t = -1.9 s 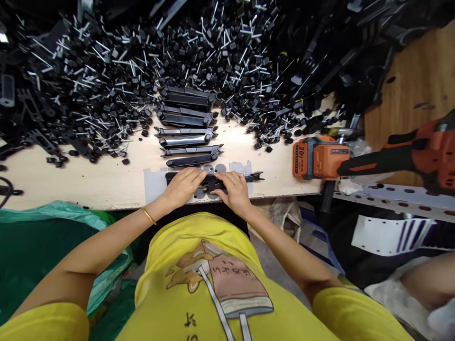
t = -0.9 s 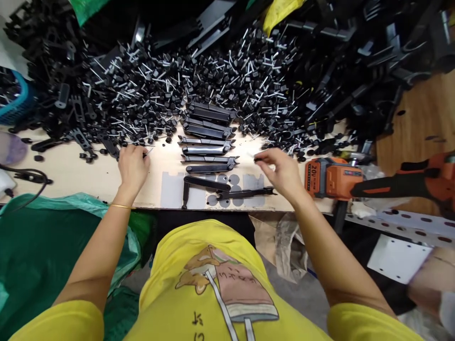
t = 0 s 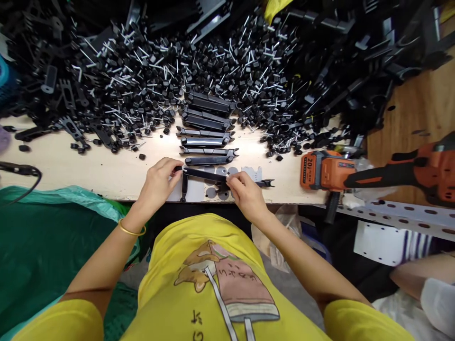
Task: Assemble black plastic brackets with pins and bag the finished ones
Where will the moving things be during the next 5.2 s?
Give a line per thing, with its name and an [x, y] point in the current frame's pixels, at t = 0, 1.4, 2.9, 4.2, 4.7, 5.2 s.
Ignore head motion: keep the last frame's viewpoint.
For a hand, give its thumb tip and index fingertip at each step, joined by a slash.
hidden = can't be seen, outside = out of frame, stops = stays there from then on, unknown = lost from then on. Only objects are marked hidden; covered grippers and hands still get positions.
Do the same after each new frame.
black hinged bracket: [219, 178] [220, 179] [219, 182] [224, 230] [243, 243] [201, 181]
left hand: [180, 173]/[185, 168] [191, 178]/[192, 172] [180, 198]/[204, 178] [219, 245]/[230, 214] [269, 273]/[251, 219] [224, 185]/[228, 172]
right hand: [231, 183]/[225, 183] [229, 188]/[224, 175] [230, 189]/[225, 177] [235, 246]/[247, 236] [242, 199]/[215, 194] [338, 195]/[363, 201]

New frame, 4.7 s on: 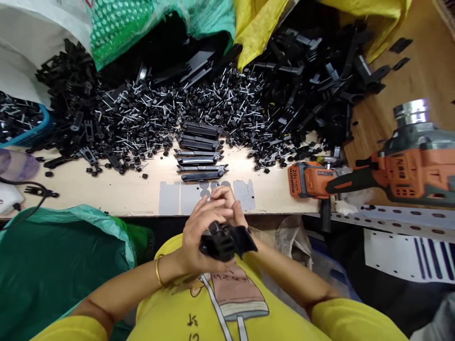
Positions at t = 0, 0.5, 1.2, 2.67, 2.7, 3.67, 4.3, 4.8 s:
orange cordless drill: [380, 174] [380, 174] [276, 141] [217, 136] [217, 137] [235, 166] [228, 181] [226, 199]
black hinged bracket: [226, 242] [198, 194] stops
left hand: [243, 263]/[229, 218] [219, 197]/[222, 184] [222, 145]/[207, 127] [221, 149]/[218, 149] [222, 150]/[218, 149] [230, 182]/[219, 177] [232, 190]/[228, 178] [226, 197]/[220, 174]
right hand: [226, 204]/[206, 203] [324, 201]/[349, 206] [247, 145]/[249, 140] [195, 145]/[191, 140] [195, 145]/[190, 140] [203, 181]/[200, 176] [205, 197]/[202, 187] [204, 211]/[199, 200]

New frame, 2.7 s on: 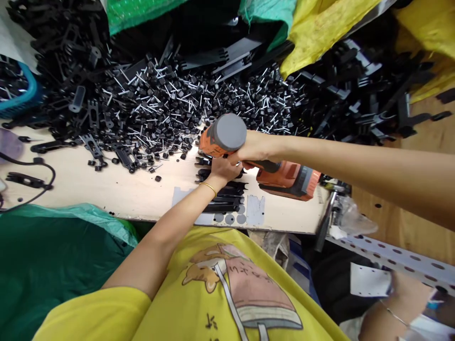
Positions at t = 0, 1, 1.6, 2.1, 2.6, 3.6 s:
orange cordless drill: [250, 156] [266, 208] [254, 223] [247, 235] [315, 209] [323, 167]
left hand: [243, 163]/[237, 160] [248, 200]/[235, 190] [247, 207]/[244, 192] [242, 214]/[241, 192] [240, 204]/[234, 179] [235, 148]/[234, 129]
right hand: [231, 166]/[225, 158] [241, 213]/[235, 204] [239, 228]/[234, 215] [230, 236]/[223, 222] [275, 207]/[270, 195] [282, 173]/[281, 164]

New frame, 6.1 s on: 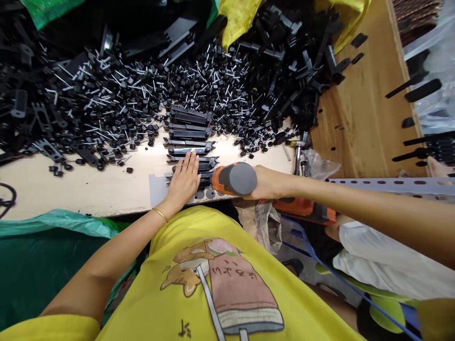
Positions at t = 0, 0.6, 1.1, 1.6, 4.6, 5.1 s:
orange cordless drill: [262, 188] [312, 171] [349, 158] [317, 165] stops
left hand: [199, 175]/[198, 157] [208, 199]/[211, 197] [187, 177]/[204, 191] [187, 179]/[203, 184] [148, 262]/[153, 260] [143, 131]/[147, 130]

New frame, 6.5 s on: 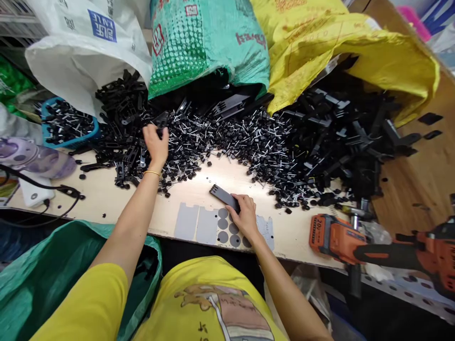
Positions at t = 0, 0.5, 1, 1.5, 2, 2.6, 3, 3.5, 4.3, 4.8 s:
long black slotted bracket arm: [225, 198] [226, 198] [226, 198] [245, 209] [239, 206] [242, 210] [243, 209] stops
short black bracket link: hidden hidden hidden hidden [220, 209] [230, 206] [231, 203] [235, 205] [236, 204] [238, 201]
left hand: [164, 131]/[159, 129] [118, 147]/[94, 147] unknown
right hand: [229, 206]/[230, 196] [229, 206]/[231, 196] [229, 206]/[231, 196] [249, 215]/[248, 215] [237, 209]/[239, 200] [239, 211]/[237, 204] [239, 211]/[238, 204] [243, 211]/[240, 205] [244, 210]/[241, 204] [245, 211]/[241, 200]

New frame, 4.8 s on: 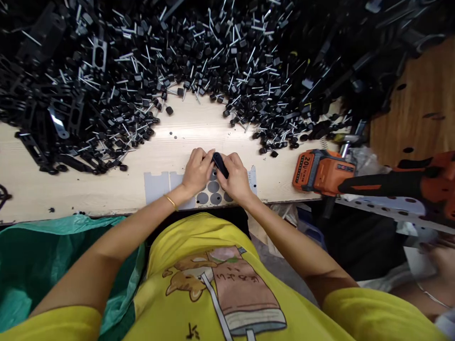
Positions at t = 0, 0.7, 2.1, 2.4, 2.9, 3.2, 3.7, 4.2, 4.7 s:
long black slotted bracket arm: [221, 165] [218, 165] [207, 170] [207, 191] [209, 190] [215, 204] [216, 202] [203, 177] [204, 180]
short black bracket link: [211, 158] [208, 158] [191, 199] [213, 225] [220, 235] [221, 251] [219, 248] [170, 176] [168, 179]
black forked bracket arm with clamp: hidden hidden [270, 154] [241, 158] [243, 165] [235, 170] [240, 169] [245, 181] [242, 172]
left hand: [212, 160]/[216, 151] [211, 159]/[216, 150] [204, 176]/[204, 169] [226, 185]/[217, 181] [217, 197]/[216, 188] [215, 211]/[217, 200] [214, 209]/[215, 197] [199, 181]/[213, 170] [193, 183]/[209, 173]
right hand: [219, 169]/[215, 156] [219, 169]/[213, 153] [259, 159]/[259, 162] [231, 163]/[226, 168] [229, 168]/[221, 177] [223, 179]/[220, 190] [226, 176]/[225, 188] [227, 191]/[229, 186] [211, 189]/[213, 176]

